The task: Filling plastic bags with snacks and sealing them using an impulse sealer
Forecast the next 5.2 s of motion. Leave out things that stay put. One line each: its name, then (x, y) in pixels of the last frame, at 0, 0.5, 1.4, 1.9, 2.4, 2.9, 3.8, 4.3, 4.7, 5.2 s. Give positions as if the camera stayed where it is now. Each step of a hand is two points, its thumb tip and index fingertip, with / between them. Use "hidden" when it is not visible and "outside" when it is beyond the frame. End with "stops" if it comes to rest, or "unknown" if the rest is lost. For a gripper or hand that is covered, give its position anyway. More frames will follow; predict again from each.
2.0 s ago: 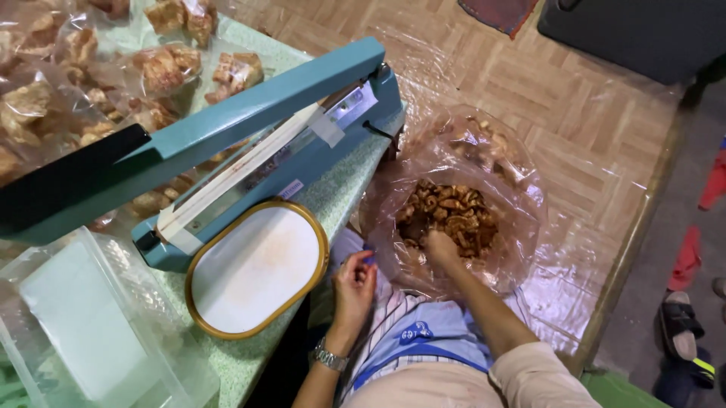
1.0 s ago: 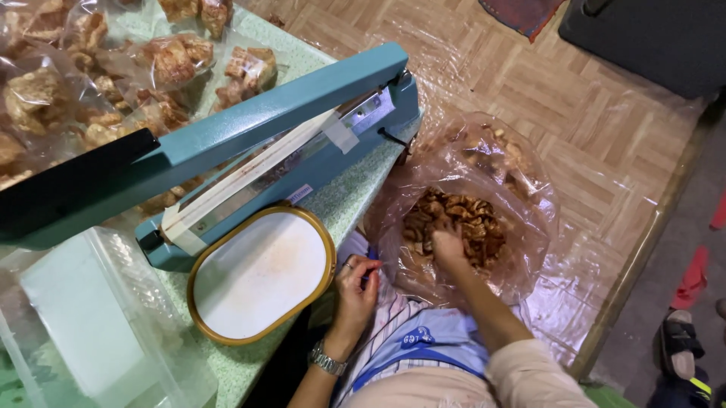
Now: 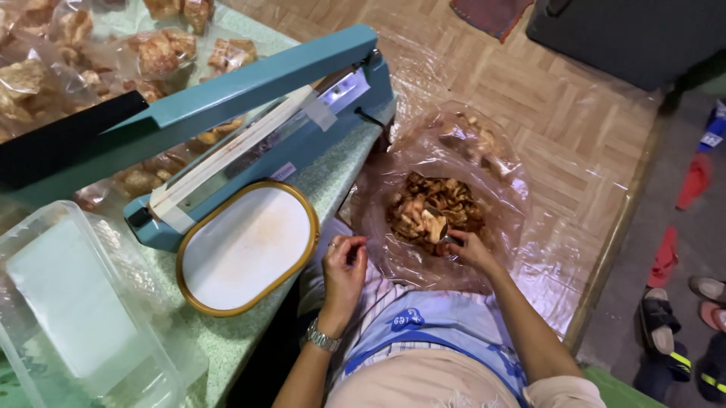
metal scoop: (433, 230) (443, 241) (437, 245) (455, 238) (454, 231) (449, 229) (437, 237) (408, 249) stops
small clear plastic snack bag: (375, 249) (395, 247) (399, 244) (412, 235) (418, 231) (424, 227) (401, 219) (406, 228) (399, 247) (406, 234)
left hand: (363, 249)/(368, 242) (382, 246)/(390, 239) (389, 238)/(392, 232) (399, 226)/(402, 221) (409, 223)/(410, 221) (414, 227)/(415, 221) (387, 221)/(387, 216) (398, 221)/(399, 215) (390, 262)/(407, 240) (414, 291)/(426, 239)
right hand: (447, 249)/(446, 233) (467, 262)/(463, 245) (458, 271)/(458, 254) (478, 267)/(475, 249) (480, 253)/(474, 239) (491, 227)/(490, 231) (463, 258)/(458, 251) (410, 244)/(411, 228) (406, 222)/(414, 223) (420, 304)/(446, 198)

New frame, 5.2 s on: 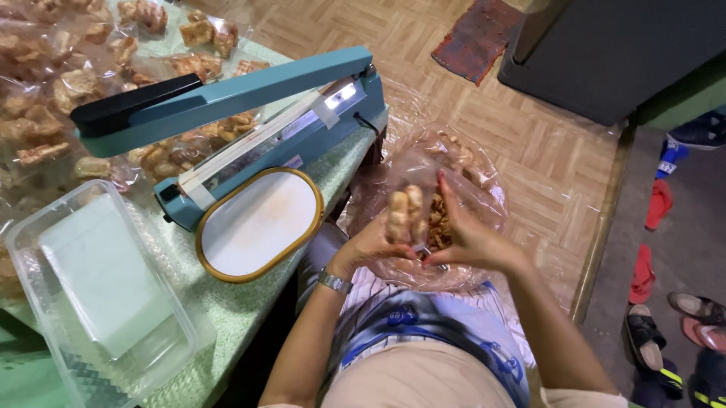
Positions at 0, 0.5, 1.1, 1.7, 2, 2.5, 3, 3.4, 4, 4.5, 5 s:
small clear plastic snack bag: (407, 209) (369, 189) (232, 209) (218, 213) (223, 210) (264, 226) (267, 198) (262, 197) (283, 196) (278, 201) (276, 198)
teal impulse sealer with black-handled lever: (230, 97) (230, 97) (230, 97) (230, 97) (230, 97) (230, 97) (230, 97) (230, 97) (233, 123) (267, 124) (258, 121)
left hand: (416, 257)/(425, 215) (369, 238)/(330, 173) (185, 236)/(189, 189) (200, 216)/(182, 186) (194, 207)/(190, 201) (200, 189)/(183, 194) (215, 169)/(195, 165) (198, 176)/(217, 163) (195, 166)/(206, 147) (211, 136)/(203, 141) (171, 115)/(173, 138)
right hand: (421, 269)/(440, 175) (371, 234)/(407, 168) (265, 221)/(253, 183) (221, 204)/(209, 186) (221, 193)/(217, 190) (259, 161)/(269, 160) (250, 152)/(254, 149) (269, 153)/(261, 149) (97, 121)/(108, 91) (127, 84)/(114, 77) (258, 178)/(273, 186)

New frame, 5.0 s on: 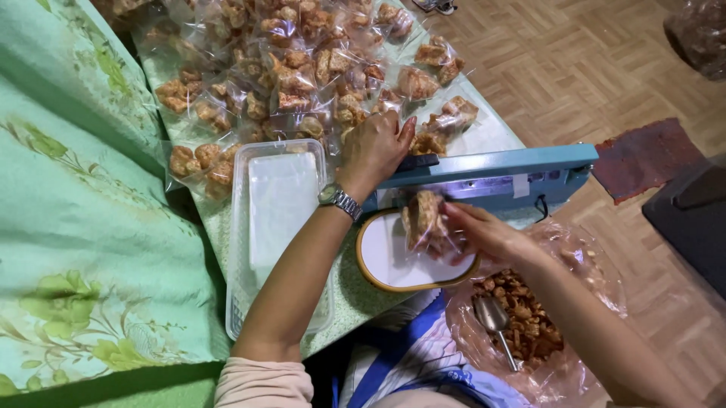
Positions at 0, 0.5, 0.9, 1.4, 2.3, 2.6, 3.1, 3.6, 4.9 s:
small clear plastic snack bag: (427, 222) (422, 217) (420, 217) (420, 216) (440, 223) (462, 236) (470, 256) (436, 303) hidden
teal impulse sealer with black-handled lever: (482, 164) (482, 167) (483, 165) (482, 168) (483, 139) stops
left hand: (413, 124)/(394, 138) (412, 126)/(393, 139) (412, 125)/(394, 137) (410, 126)/(393, 137) (481, 66)/(475, 29) (463, 261)/(444, 215) (477, 292)/(454, 237) (305, 291)/(281, 247) (506, 346)/(503, 343)
right hand: (447, 208)/(440, 215) (427, 205)/(428, 207) (423, 206)/(427, 204) (423, 209)/(430, 206) (435, 271)/(450, 206) (443, 291)/(471, 220) (478, 290)/(494, 245) (456, 314)/(446, 294) (532, 346)/(533, 342)

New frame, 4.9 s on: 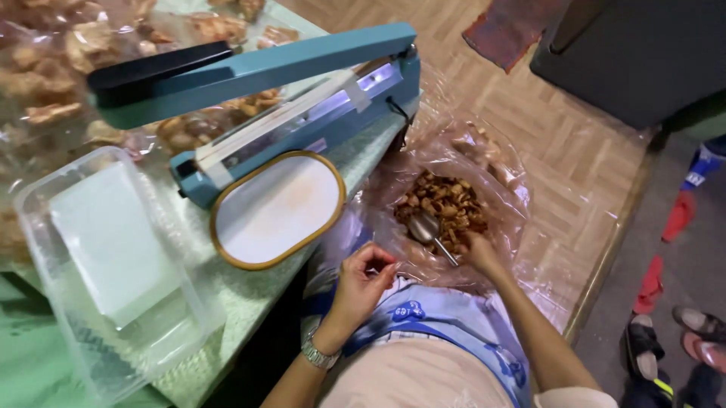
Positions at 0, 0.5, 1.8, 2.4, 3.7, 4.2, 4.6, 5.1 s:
metal scoop: (427, 230) (435, 219) (456, 214) (458, 218) (482, 230) (495, 220) (489, 212) (534, 204)
small clear plastic snack bag: (391, 272) (380, 266) (395, 263) (397, 252) (434, 219) (448, 213) (448, 209) (441, 205)
left hand: (396, 271)/(392, 269) (380, 265)/(378, 262) (387, 262)/(390, 259) (388, 253)/(391, 250) (427, 213)/(429, 209) (440, 209)/(442, 204) (439, 209)/(438, 204) (428, 200)/(428, 196)
right hand: (461, 248)/(461, 244) (438, 237)/(433, 245) (450, 234)/(456, 238) (452, 235)/(453, 235) (490, 261)/(488, 246) (494, 243)/(490, 229) (500, 220)/(497, 222) (522, 232)/(527, 232)

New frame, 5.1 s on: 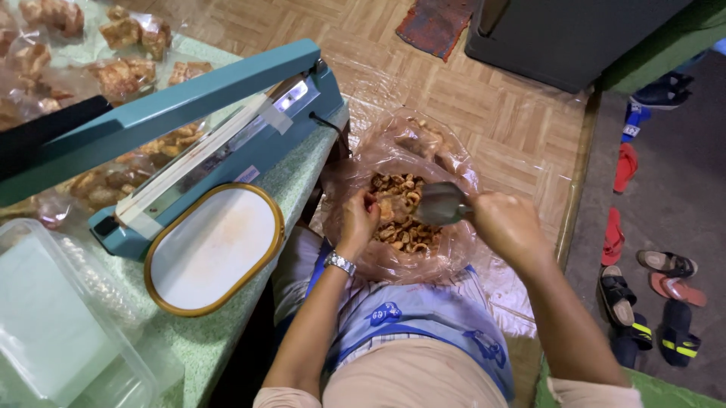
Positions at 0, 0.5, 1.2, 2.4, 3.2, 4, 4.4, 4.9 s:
metal scoop: (442, 204) (397, 236) stops
small clear plastic snack bag: (391, 210) (382, 212) (395, 242) (389, 225) (316, 243) (145, 261) stops
left hand: (378, 208)/(377, 204) (370, 210)/(370, 205) (408, 286)/(415, 260) (390, 246)/(376, 194) (309, 264)/(295, 205) (144, 287)/(131, 229) (154, 282)/(127, 228) (148, 241)/(141, 229)
right hand: (467, 222)/(473, 221) (412, 234)/(424, 199) (393, 213)/(394, 214) (406, 219)/(406, 220) (343, 282)/(337, 193) (200, 233)/(175, 195) (210, 230)/(166, 202) (184, 225)/(161, 197)

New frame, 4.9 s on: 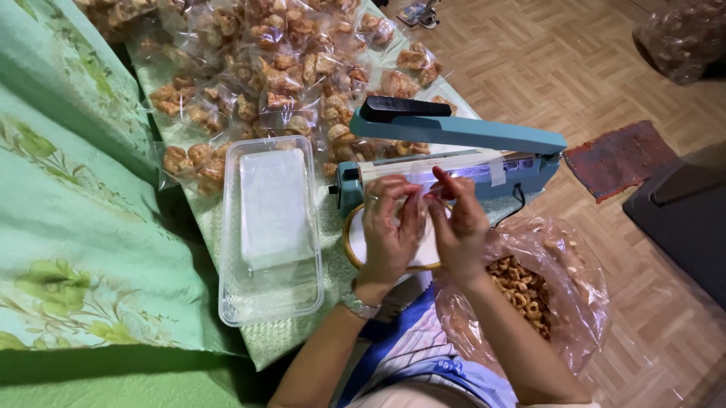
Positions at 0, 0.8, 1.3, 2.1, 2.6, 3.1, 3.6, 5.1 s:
small clear plastic snack bag: (423, 210) (415, 229) (402, 209) (402, 205) (408, 203) (399, 202) stops
teal impulse sealer with black-handled lever: (458, 130) (458, 130) (458, 130) (458, 130) (453, 143) (460, 156) stops
left hand: (420, 194)/(422, 184) (389, 180)/(373, 175) (375, 168)/(366, 159) (380, 152)/(390, 156) (376, 137)/(384, 139) (394, 110)/(380, 124) (392, 107)/(380, 129) (388, 98)/(374, 128)
right hand: (428, 197)/(435, 171) (444, 182)/(453, 187) (414, 168)/(421, 170) (440, 88)/(430, 94) (366, 81)/(372, 55) (402, 151)/(398, 143) (403, 192)/(407, 199) (399, 193)/(405, 201)

